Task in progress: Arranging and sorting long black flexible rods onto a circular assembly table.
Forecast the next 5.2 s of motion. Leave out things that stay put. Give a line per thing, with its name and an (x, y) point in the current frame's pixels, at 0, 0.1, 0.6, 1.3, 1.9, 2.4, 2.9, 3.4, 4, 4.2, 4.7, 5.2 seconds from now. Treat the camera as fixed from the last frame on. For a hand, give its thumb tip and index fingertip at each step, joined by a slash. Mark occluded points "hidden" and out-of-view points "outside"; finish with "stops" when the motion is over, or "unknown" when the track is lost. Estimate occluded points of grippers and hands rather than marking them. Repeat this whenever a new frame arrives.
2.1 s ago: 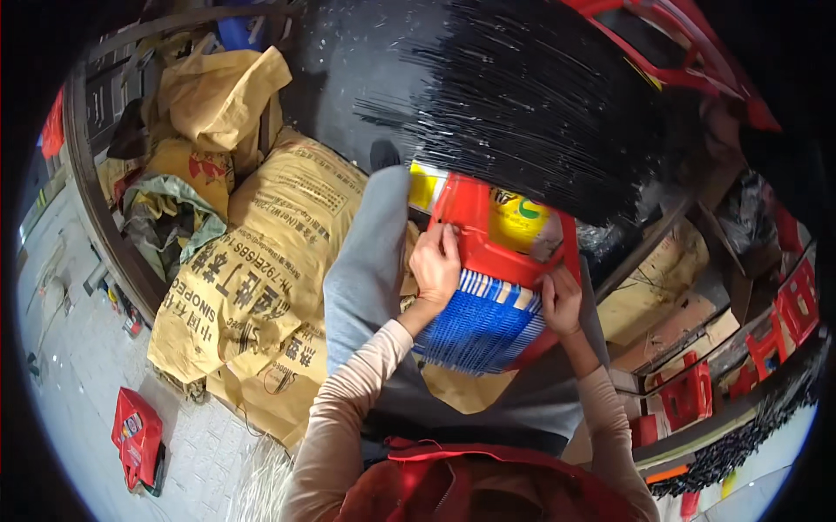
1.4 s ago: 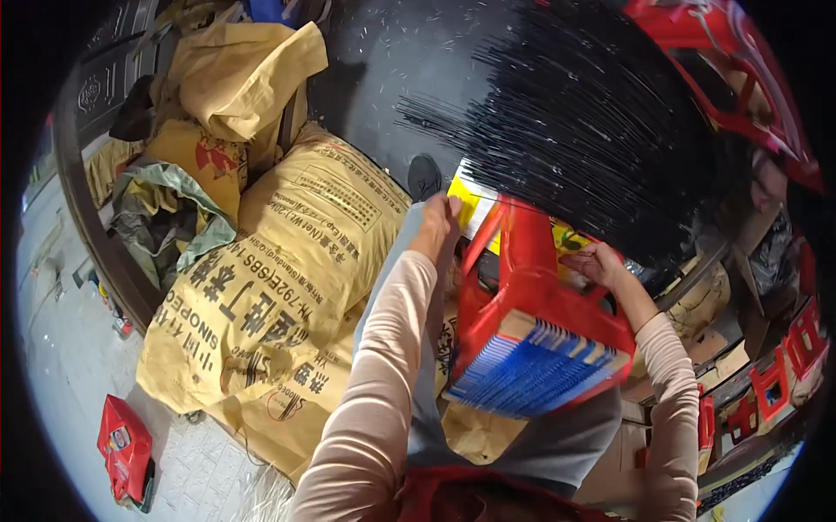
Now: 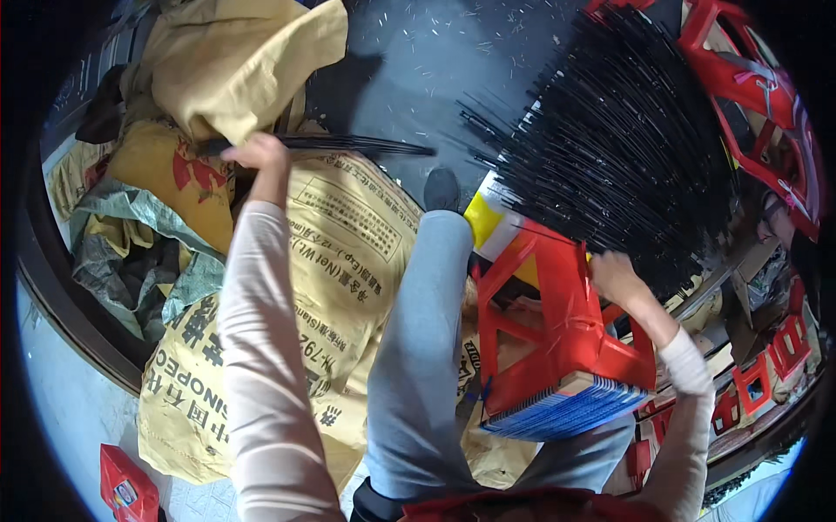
small handful of black rods: (313, 144) (295, 147) (366, 263) (380, 90) hidden hidden hidden hidden hidden hidden hidden hidden
left hand: (252, 143)/(248, 147) (205, 131)/(212, 134) (277, 212)/(291, 214) unknown
right hand: (591, 270)/(594, 268) (560, 214)/(561, 211) (477, 136)/(478, 139) (726, 288)/(720, 282) (647, 321)/(643, 315) (620, 260)/(613, 255) (609, 246)/(604, 236) (610, 252)/(596, 239) (622, 245)/(615, 235) (621, 247)/(607, 233) (610, 264)/(606, 260) (654, 176)/(668, 165)

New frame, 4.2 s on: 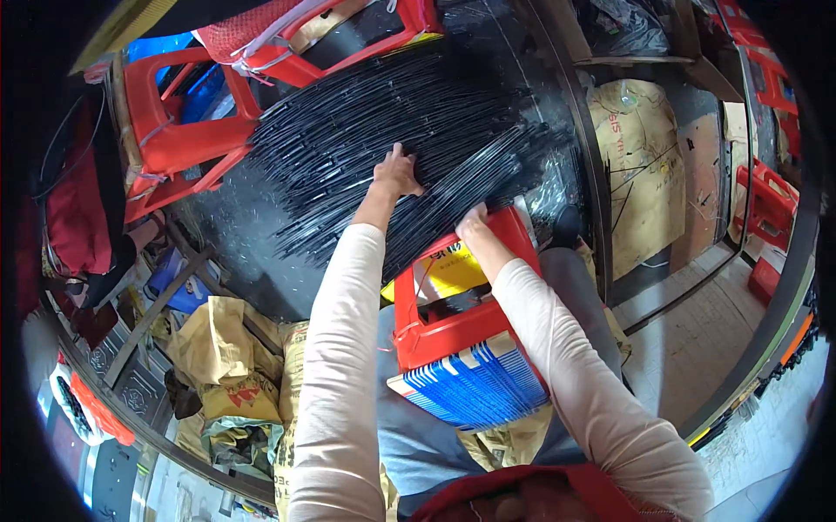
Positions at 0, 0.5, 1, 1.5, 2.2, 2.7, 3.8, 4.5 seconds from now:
large bundle of black rods: hidden hidden hidden hidden (397, 218) (397, 223) (395, 239) (408, 284)
left hand: (423, 199)/(413, 161) (432, 230)/(435, 225) (421, 237)/(428, 233) (426, 236)/(420, 236) (389, 237)/(401, 235) (396, 242)/(408, 238) (372, 270)/(400, 253) (346, 347)/(372, 315)
right hand: (481, 198)/(463, 203) (472, 229)/(464, 233) (380, 173)/(379, 150) (378, 175)/(374, 158) (373, 160)/(394, 153) (385, 172)/(405, 170) (386, 207)/(390, 207) (337, 257)/(346, 237)

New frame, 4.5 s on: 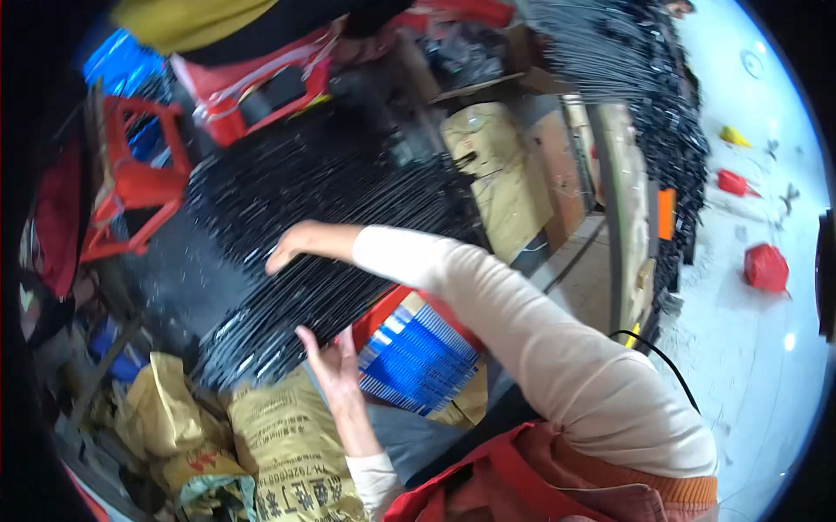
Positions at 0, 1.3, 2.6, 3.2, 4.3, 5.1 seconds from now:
large bundle of black rods: (333, 281) (286, 395) outside outside outside outside
left hand: (297, 332)/(310, 312) (301, 443)/(299, 388) outside outside outside (327, 305)/(332, 295)
right hand: (272, 273)/(274, 262) (243, 336)/(262, 330) outside outside (174, 511)/(179, 504) (356, 235)/(351, 227)

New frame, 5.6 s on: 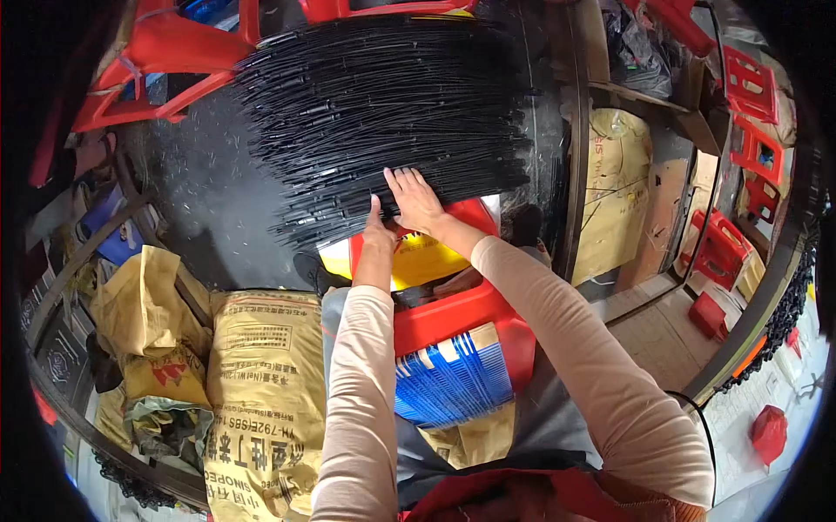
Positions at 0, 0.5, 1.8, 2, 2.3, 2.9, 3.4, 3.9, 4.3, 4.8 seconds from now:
large bundle of black rods: hidden hidden (399, 204) (394, 197) (397, 196) (392, 195) (403, 204) (152, 384) hidden outside
left hand: (375, 193)/(394, 196) (370, 187)/(388, 186) (370, 198)/(386, 198) (359, 190)/(378, 193) (368, 200)/(382, 202) (373, 177)/(371, 206) (404, 209)/(385, 233) (132, 435)/(188, 399) unknown
right hand: (398, 214)/(389, 166) (388, 199)/(386, 163) (389, 223)/(396, 183) (377, 202)/(393, 164) (380, 209)/(392, 172) (381, 173)/(386, 178) (399, 182)/(428, 196) (95, 445)/(138, 415) unknown

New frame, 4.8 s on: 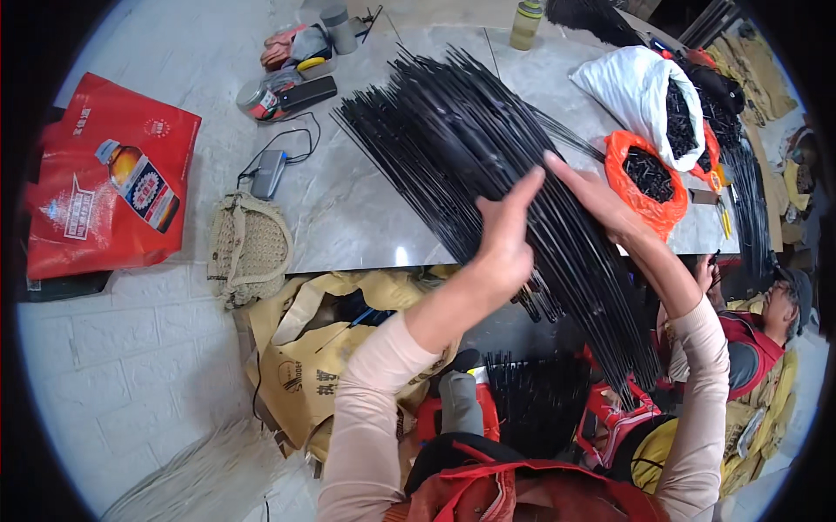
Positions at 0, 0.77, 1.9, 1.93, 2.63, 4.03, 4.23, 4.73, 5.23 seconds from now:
red plastic stool with blue woven seat: (481, 407) (481, 407) (481, 407) (481, 407) (481, 407) (461, 448) (464, 445) (520, 461) (557, 448)
large bundle of black rods: (529, 196) (476, 200) (488, 196) stops
left hand: (533, 178)/(522, 172) (403, 145)/(376, 153) (394, 204)/(371, 203) (392, 204)/(368, 205) (545, 394)/(561, 391) (457, 410)/(455, 415) (458, 406)/(456, 413) (518, 407)/(515, 416) (549, 369)/(547, 377)
right hand: (551, 155)/(542, 191) (515, 209)/(515, 195) (558, 158)/(558, 137) (549, 162)/(551, 146) (575, 466)/(571, 467) (457, 479)/(451, 474) (462, 480)/(456, 473) (519, 505)/(510, 494) (576, 486)/(577, 472)

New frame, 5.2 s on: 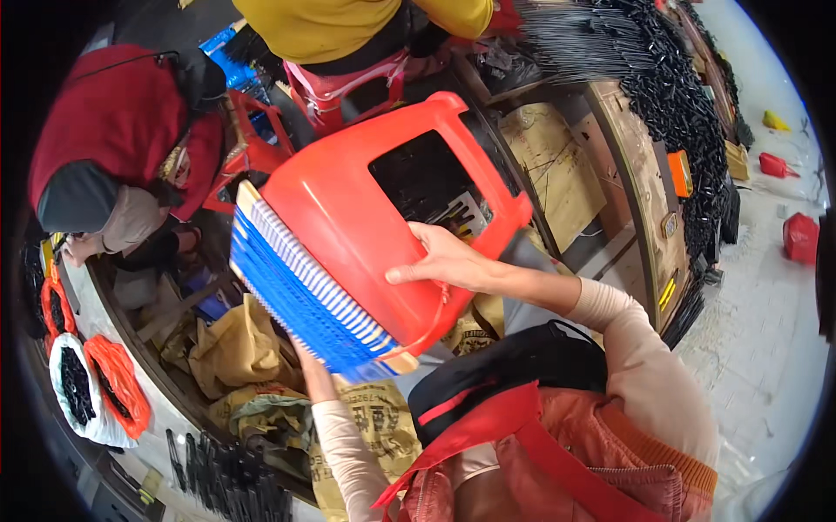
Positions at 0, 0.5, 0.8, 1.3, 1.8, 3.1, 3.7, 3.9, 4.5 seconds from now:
red plastic stool with blue woven seat: (379, 235) (464, 186) (516, 181) (552, 161) stops
left hand: (295, 309)/(307, 297) (352, 372)/(358, 370) (366, 396)/(368, 397) (390, 399)/(393, 396) (390, 425)/(389, 425) (470, 320)/(473, 319) (397, 207)/(392, 181) (384, 191)/(373, 168) (371, 192)/(367, 172)
right hand: (389, 279)/(379, 240) (447, 256)/(465, 223) (492, 227)/(505, 207) (556, 171)/(560, 164) (540, 178)/(548, 163) (590, 402)/(577, 395) (409, 243)/(405, 245) (440, 218)/(441, 219) (470, 135)/(467, 138)

